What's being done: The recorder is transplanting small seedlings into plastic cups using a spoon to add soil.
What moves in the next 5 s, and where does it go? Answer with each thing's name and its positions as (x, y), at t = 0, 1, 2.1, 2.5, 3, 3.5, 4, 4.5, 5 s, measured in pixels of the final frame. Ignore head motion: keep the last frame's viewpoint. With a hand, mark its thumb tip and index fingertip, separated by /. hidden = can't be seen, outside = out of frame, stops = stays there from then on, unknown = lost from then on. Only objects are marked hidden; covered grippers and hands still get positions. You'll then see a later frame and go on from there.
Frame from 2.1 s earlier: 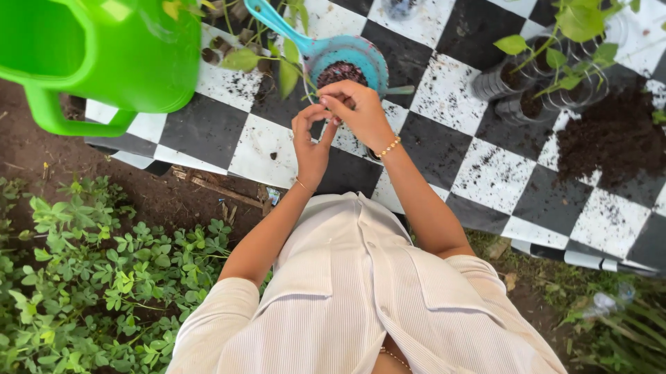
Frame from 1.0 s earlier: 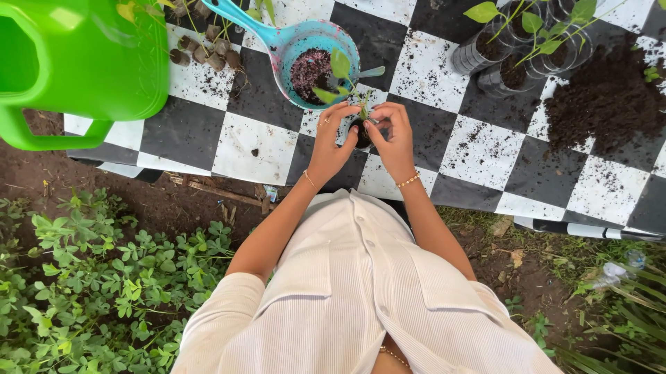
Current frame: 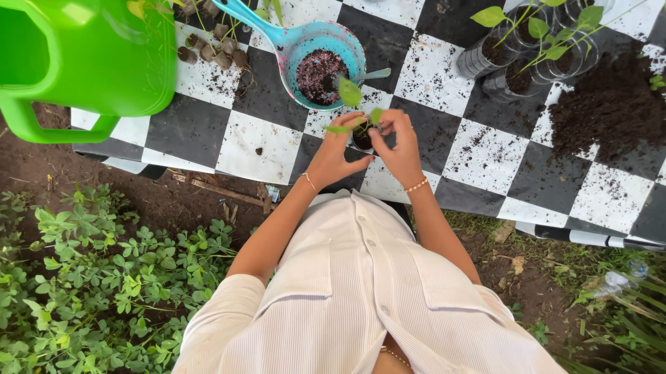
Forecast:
green seedling: (354, 112) (388, 109) (517, 130) (516, 117) (519, 104) (514, 103) (511, 102) (504, 101) (502, 97)
small clear plastic cup: (364, 136) (396, 138) (502, 162) (503, 151) (504, 143) (499, 141) (497, 139) (493, 136) (492, 134)
metal spoon: (371, 76) (450, 99) (565, 203) (564, 172) (568, 167) (620, 191) (631, 187) (591, 189) (592, 158)
left hand: (372, 156)/(368, 119) (402, 154)/(403, 120) (499, 177)/(516, 146) (502, 164)/(518, 133) (505, 156)/(518, 123) (498, 155)/(513, 121) (495, 155)/(511, 120) (490, 151)/(506, 118) (488, 149)/(505, 116)
right hand: (371, 128)/(379, 122) (482, 114)/(468, 107) (545, 211)/(538, 203) (543, 176)/(537, 167) (545, 183)/(538, 172) (558, 196)/(552, 184) (531, 189)/(534, 180) (548, 190)/(544, 185) (549, 157)/(542, 149)

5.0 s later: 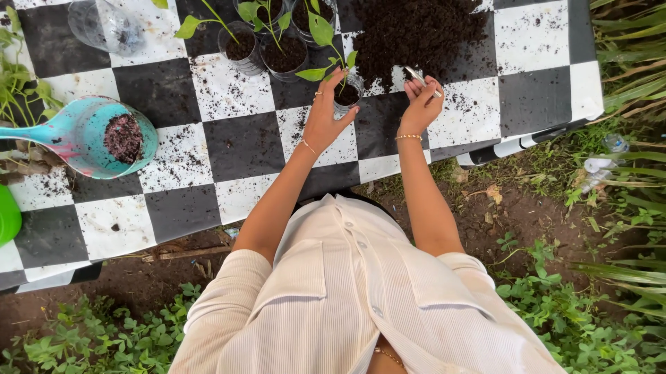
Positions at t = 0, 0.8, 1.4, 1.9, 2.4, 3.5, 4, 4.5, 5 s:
green seedling: (333, 56) (334, 65) (333, 73) (318, 65) (259, 67) (234, 72) (231, 66) (218, 68) (218, 68)
small clear plastic cup: (347, 95) (345, 96) (342, 96) (333, 96) (288, 106) (272, 103) (268, 102) (262, 107) (262, 107)
metal spoon: (417, 78) (392, 84) (345, 108) (391, 95) (363, 134) stops
left hand: (357, 109)/(346, 72) (357, 109)/(348, 75) (357, 109)/(347, 77) (349, 107)/(333, 72) (309, 114)/(279, 82) (297, 106)/(260, 90) (291, 109)/(248, 91) (266, 117)/(239, 105) (222, 118)/(233, 97)
right hand: (433, 83)/(427, 77) (434, 100)/(422, 92) (376, 125)/(368, 116) (418, 102)/(417, 92) (359, 118)/(367, 95) (292, 112)/(299, 91) (293, 111)/(298, 96) (310, 110)/(307, 100) (331, 95)/(316, 84)

